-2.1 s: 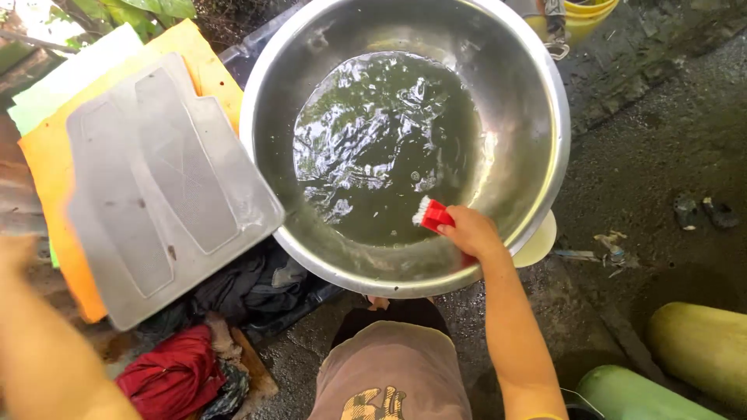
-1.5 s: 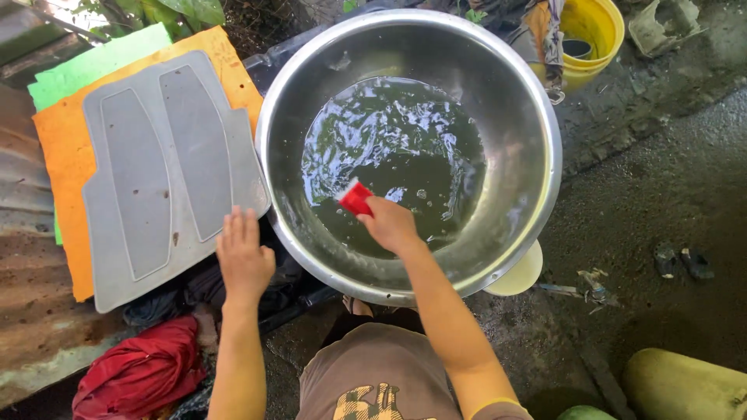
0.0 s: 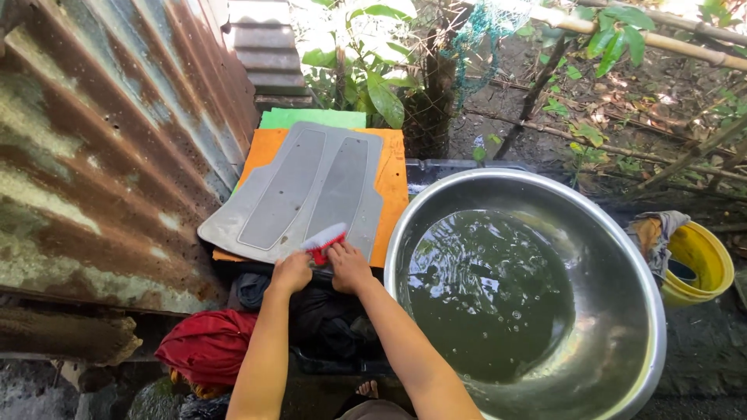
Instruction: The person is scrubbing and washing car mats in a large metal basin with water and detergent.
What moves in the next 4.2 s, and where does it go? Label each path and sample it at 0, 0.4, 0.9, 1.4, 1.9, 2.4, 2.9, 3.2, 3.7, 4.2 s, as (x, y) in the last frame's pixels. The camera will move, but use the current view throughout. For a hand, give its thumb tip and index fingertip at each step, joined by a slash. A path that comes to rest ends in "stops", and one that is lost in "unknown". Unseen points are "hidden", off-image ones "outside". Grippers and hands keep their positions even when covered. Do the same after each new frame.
red scrub brush: (326, 243) (301, 240) (294, 266) (424, 406) stops
large metal basin: (523, 297) (523, 297) (523, 297) (523, 297) (535, 271) (578, 272) (589, 286) (572, 299) (539, 287) (526, 285)
left hand: (305, 262)/(308, 254) (305, 264)/(305, 244) (283, 298)/(266, 275) (387, 334)/(369, 291) (409, 340)/(405, 330) (488, 212)/(457, 208) (517, 225)/(474, 214) (438, 280)/(425, 285) (374, 305)/(362, 286) (376, 278)/(370, 278)
right hand: (338, 274)/(331, 253) (316, 274)/(308, 260) (344, 275)/(348, 255) (455, 321)/(471, 300) (528, 401)/(539, 384) (633, 260)/(663, 260) (662, 265)/(674, 270) (591, 319)/(613, 316) (581, 361)/(585, 342) (609, 351)/(645, 347)

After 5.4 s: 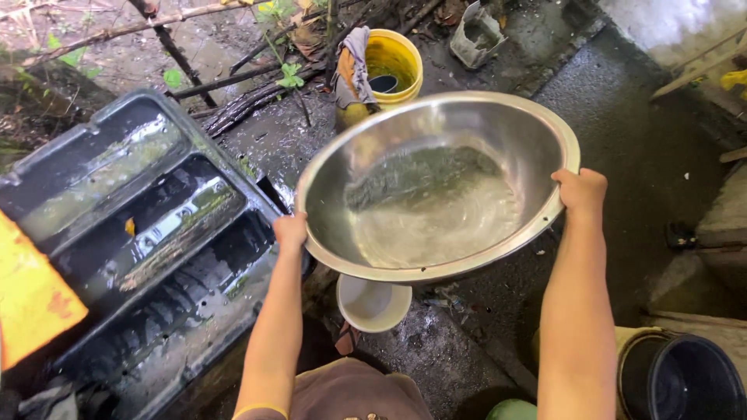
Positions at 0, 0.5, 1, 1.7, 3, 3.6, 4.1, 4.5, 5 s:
large metal basin: (437, 187) (404, 134) (377, 149) (406, 163) (204, 196) (204, 202) (190, 190) stops
left hand: (304, 211)/(298, 223) (313, 225)/(309, 222) (329, 211)/(328, 208) (363, 241)/(363, 240) (51, 303)/(53, 307) (107, 287)/(67, 288) (252, 255)/(239, 231) (331, 241)/(315, 210) (461, 247)/(455, 220)
right hand: (555, 175)/(558, 174) (476, 60)/(481, 56) unknown

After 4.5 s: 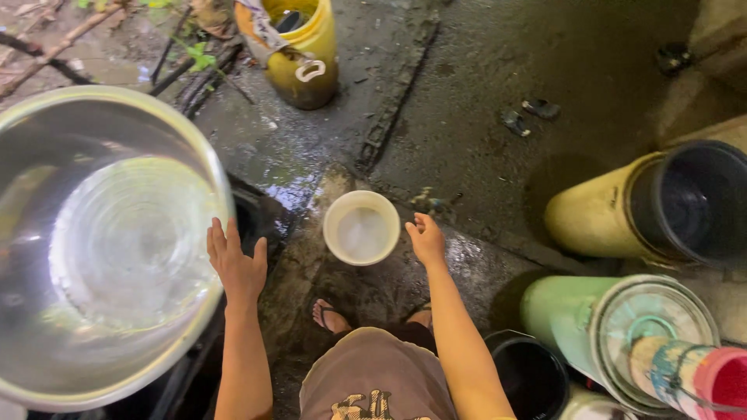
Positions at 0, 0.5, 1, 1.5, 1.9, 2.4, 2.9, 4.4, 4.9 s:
black plastic water dipper: (288, 21) (288, 21) (288, 21) (288, 21) (288, 21) (288, 21) (288, 21) (316, 56) (316, 23)
left hand: (263, 240)/(232, 218) (402, 187)/(386, 163) (409, 159)/(392, 139) (426, 108)/(404, 94) (437, 88)/(411, 85) (419, 79)/(394, 78) (401, 65)/(378, 63) (341, 54)/(333, 60) (328, 40)/(329, 38)
right hand: (408, 224)/(417, 213) (511, 198)/(523, 183) (531, 169)/(541, 152) (514, 95)/(511, 90) (514, 39)/(511, 38) (468, 25)/(468, 26) (425, 11)/(423, 15) (330, 24)/(331, 25) (322, 25)/(312, 14)

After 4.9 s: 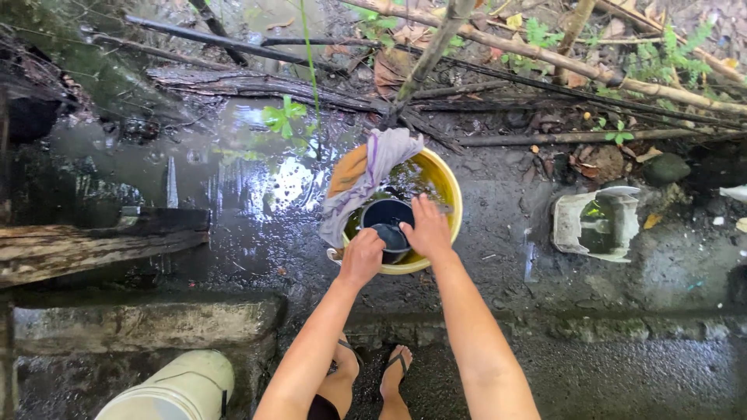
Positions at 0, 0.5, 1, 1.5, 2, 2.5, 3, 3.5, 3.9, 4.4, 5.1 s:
black plastic water dipper: (388, 225) (400, 208) (383, 208) (431, 215) (367, 309) outside outside outside outside outside outside
left hand: (377, 247)/(380, 247) (335, 251)/(338, 227) (335, 284)/(331, 263) (318, 320)/(305, 306) (282, 408)/(266, 400) outside outside outside outside outside outside
right hand: (403, 223)/(415, 200) (421, 230)/(434, 225) (399, 230)/(403, 230) (430, 236)/(436, 243) (390, 309)/(395, 311) (291, 417)/(298, 419) outside outside outside outside outside

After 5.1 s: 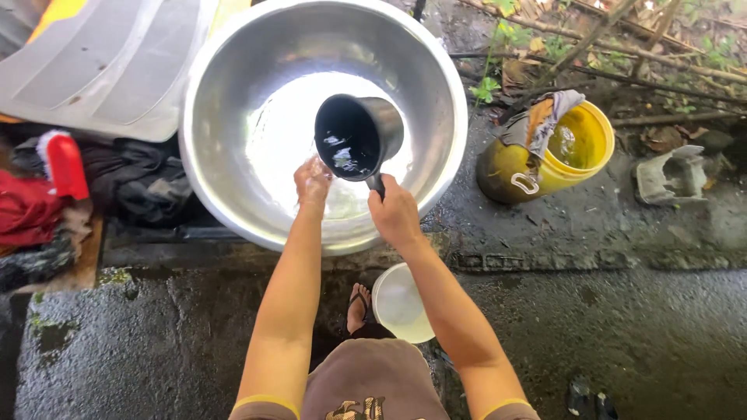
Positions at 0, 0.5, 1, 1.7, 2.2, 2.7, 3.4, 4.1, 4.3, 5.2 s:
large metal basin: (323, 124) (323, 124) (323, 124) (323, 124) (327, 80) outside outside (313, 95) (310, 113) (308, 126)
black plastic water dipper: (357, 136) (358, 140) (343, 128) (372, 117) (555, 157) (473, 201) (465, 182) (495, 127) (443, 127) (358, 157)
left hand: (317, 155)/(325, 155) (343, 158)/(312, 141) (325, 147)/(293, 103) (284, 256)/(279, 211) (304, 183)/(279, 178) outside outside (302, 211)/(295, 218) (292, 240)/(288, 239) (337, 174)/(338, 177)
right hand: (374, 191)/(377, 184) (376, 170)/(365, 174) (366, 153)/(355, 154) (357, 160)/(357, 169) (509, 188)/(501, 193) (456, 229)/(448, 234) (445, 215)/(439, 219) (456, 178)/(451, 179) (423, 181)/(421, 184) (376, 211)/(380, 205)

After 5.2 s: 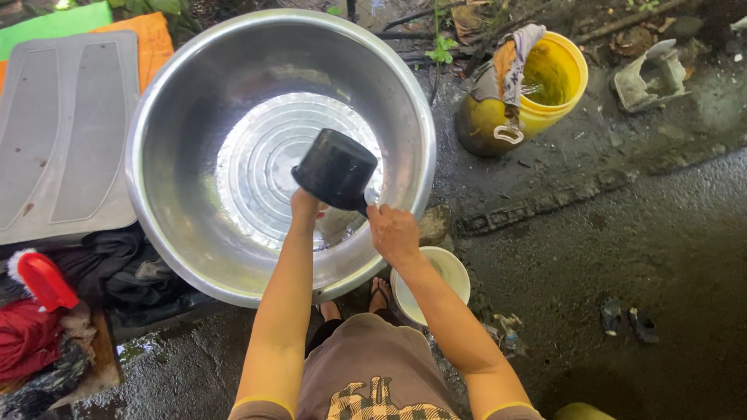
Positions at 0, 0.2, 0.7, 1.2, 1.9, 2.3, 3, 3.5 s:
black plastic water dipper: (335, 169) (325, 176) (491, 188) (490, 284) (501, 266) (492, 237) (566, 71) (566, 71)
left hand: (320, 190)/(322, 191) (321, 193)/(315, 176) (309, 231)/(305, 234) (322, 242)/(321, 232) (381, 249)/(375, 232) (418, 259)/(416, 244) (425, 270)/(425, 251) (430, 282)/(433, 263)
right hand: (371, 218)/(373, 210) (372, 217)/(370, 204) (452, 234)/(456, 233) (469, 306)/(468, 309) (489, 297)/(492, 295) (488, 253)/(489, 254) (565, 134)/(586, 137) (488, 235)/(497, 236)

